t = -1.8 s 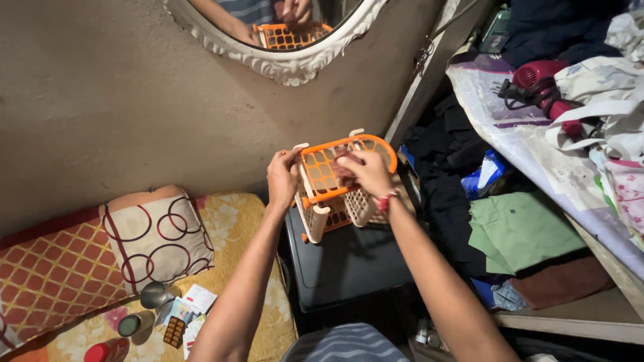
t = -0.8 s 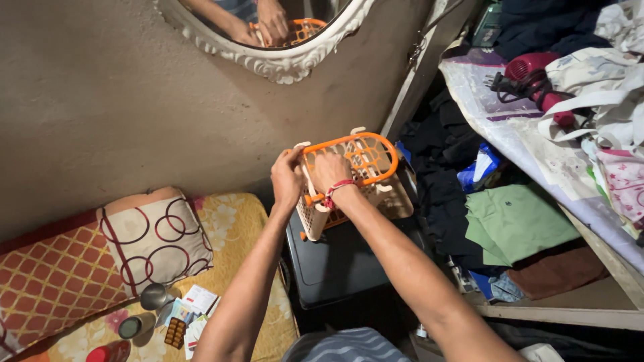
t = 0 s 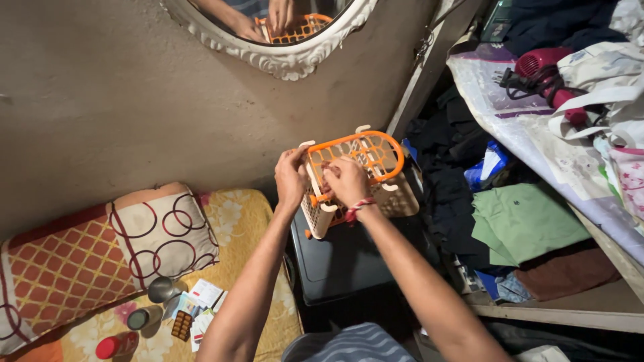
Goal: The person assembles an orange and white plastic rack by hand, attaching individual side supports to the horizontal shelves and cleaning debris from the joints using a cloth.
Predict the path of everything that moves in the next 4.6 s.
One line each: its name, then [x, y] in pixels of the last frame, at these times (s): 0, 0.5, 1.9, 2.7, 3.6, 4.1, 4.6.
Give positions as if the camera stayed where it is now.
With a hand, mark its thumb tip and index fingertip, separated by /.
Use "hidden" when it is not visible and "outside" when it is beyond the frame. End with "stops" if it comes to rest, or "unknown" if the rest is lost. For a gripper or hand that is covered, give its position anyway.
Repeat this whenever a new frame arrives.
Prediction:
reddish-brown patterned cloth: [328, 177] [366, 195] [391, 190] hidden [437, 197] [387, 190] [389, 192]
left hand: [302, 161]/[306, 145] [305, 161]/[291, 138] [326, 207]/[317, 202] [338, 200]/[325, 198] [333, 178]/[322, 175] [370, 200]/[378, 184] [363, 199]/[372, 183]
right hand: [326, 171]/[331, 168] [369, 179]/[370, 175] [405, 170]/[394, 166] [334, 186]/[339, 186] [446, 174]/[440, 181] [387, 200]/[390, 194] [393, 187]/[396, 186]

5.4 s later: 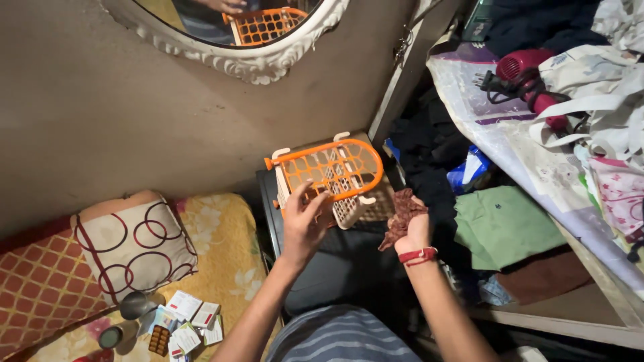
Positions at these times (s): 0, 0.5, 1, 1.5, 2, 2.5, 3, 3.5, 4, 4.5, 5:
orange and white plastic rack: [325, 183] [322, 188] [324, 187] [324, 188] [331, 190] [328, 190] [329, 191] [329, 192] [327, 192] [328, 194] [328, 198]
reddish-brown patterned cloth: [401, 216] [357, 198] [309, 153] [315, 165] [320, 179] [401, 182] [374, 196] [321, 182] [326, 189] [320, 185] [350, 193]
left hand: [329, 209]/[326, 193] [266, 177]/[256, 163] [288, 162]/[288, 153] [287, 163]/[288, 155] [297, 165]/[296, 158] [293, 167]/[290, 159] [294, 166]/[292, 159] stops
right hand: [414, 196]/[405, 202] [359, 185]/[358, 181] [305, 158]/[313, 155] [308, 160]/[311, 164] [323, 174]/[327, 173] [417, 167]/[402, 164] [368, 176]/[366, 178] [318, 184]/[327, 185] [322, 186]/[327, 180] [317, 186]/[314, 180] [353, 174]/[345, 170]

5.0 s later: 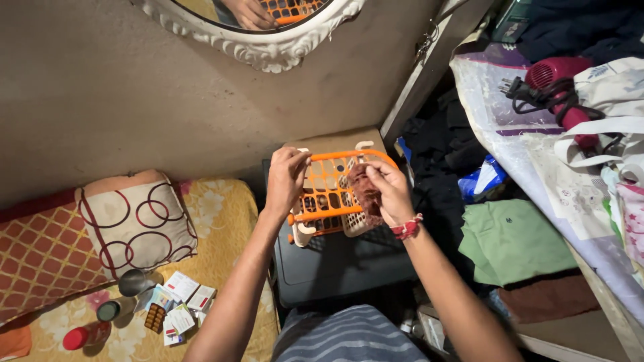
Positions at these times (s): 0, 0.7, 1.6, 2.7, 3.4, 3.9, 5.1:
reddish-brown patterned cloth: [364, 190] [325, 157] [349, 186] [399, 169] [366, 171] [345, 172] [335, 164]
left hand: [308, 161]/[309, 154] [305, 158]/[305, 151] [306, 155]/[304, 149] [306, 164]/[289, 145] [338, 183]/[332, 155] [341, 177]/[332, 153] [331, 180]/[319, 152]
right hand: [369, 170]/[361, 166] [327, 157]/[328, 153] [358, 187]/[353, 179] [395, 159]/[398, 154] [341, 159]/[346, 162] [352, 171]/[351, 166] [341, 168]/[334, 163]

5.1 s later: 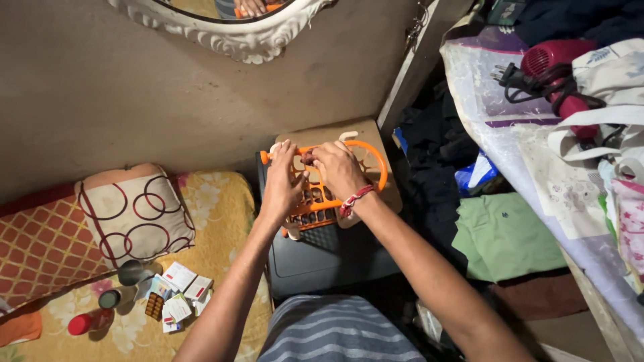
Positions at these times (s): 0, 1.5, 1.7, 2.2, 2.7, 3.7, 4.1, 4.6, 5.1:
reddish-brown patterned cloth: [309, 159] [404, 175] [380, 185] [325, 171] [334, 174] [324, 170] [321, 167] [345, 169] [340, 176]
left hand: [308, 174]/[294, 146] [290, 168]/[289, 152] [294, 169]/[295, 152] [315, 172]/[319, 149] [311, 175]/[321, 151] [318, 183]/[322, 157] [316, 175]/[318, 151] stops
right hand: [315, 163]/[308, 157] [412, 152]/[400, 145] [379, 174]/[375, 165] [328, 169]/[328, 163] [335, 173]/[334, 170] [325, 171]/[327, 167] [324, 167]/[325, 163] [344, 168]/[346, 165] [343, 178]/[344, 172]

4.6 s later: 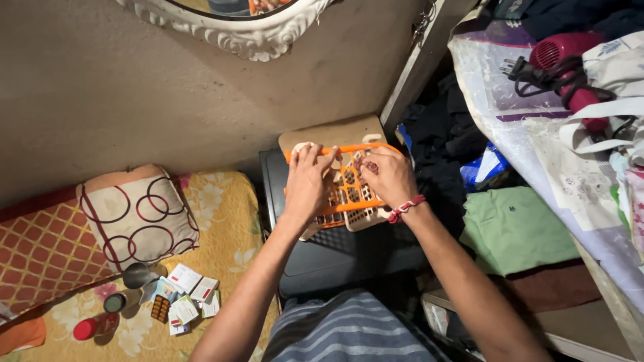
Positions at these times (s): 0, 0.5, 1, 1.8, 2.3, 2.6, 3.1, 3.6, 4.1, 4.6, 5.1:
reddish-brown patterned cloth: [363, 166] [360, 173] [367, 182] [362, 184] [349, 188] [353, 195] [355, 203] [365, 155] [356, 152] [409, 116] [344, 143]
left hand: [333, 173]/[334, 148] [332, 175]/[333, 149] [330, 172]/[329, 148] [330, 172]/[332, 146] [336, 179]/[331, 148] [337, 177]/[331, 149] [333, 176]/[326, 149] [337, 164]/[326, 142] [337, 164]/[329, 147] [333, 161]/[320, 136] [344, 152]/[337, 148]
right hand: [362, 164]/[364, 161] [363, 175]/[363, 169] [372, 181]/[370, 175] [369, 182]/[366, 175] [352, 193]/[353, 184] [355, 207]/[350, 202] [359, 207]/[355, 202] [371, 156]/[371, 147] [361, 149]/[357, 149] [414, 107]/[412, 102] [344, 143]/[339, 138]

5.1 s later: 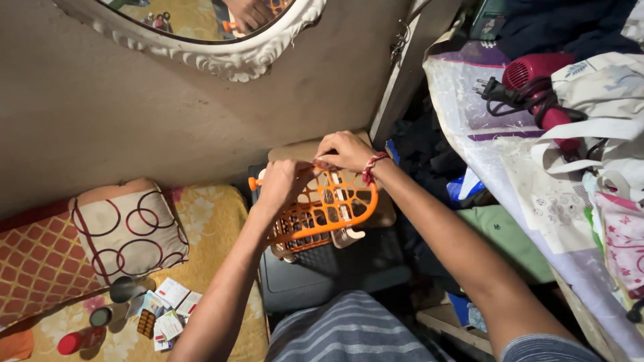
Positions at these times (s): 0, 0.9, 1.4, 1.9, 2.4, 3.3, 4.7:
reddish-brown patterned cloth: [322, 162] [334, 155] [348, 136] [324, 167] [390, 153] [345, 163] [346, 168]
left hand: [319, 171]/[313, 168] [321, 172]/[313, 167] [305, 157]/[295, 155] [300, 158]/[294, 149] [311, 156]/[297, 160] [321, 169]/[308, 165] [326, 171]/[312, 166]
right hand: [321, 161]/[317, 156] [336, 157]/[332, 151] [344, 130]/[342, 134] [337, 168]/[328, 160] [408, 135]/[398, 138] [346, 167]/[332, 158] [348, 166]/[342, 156]

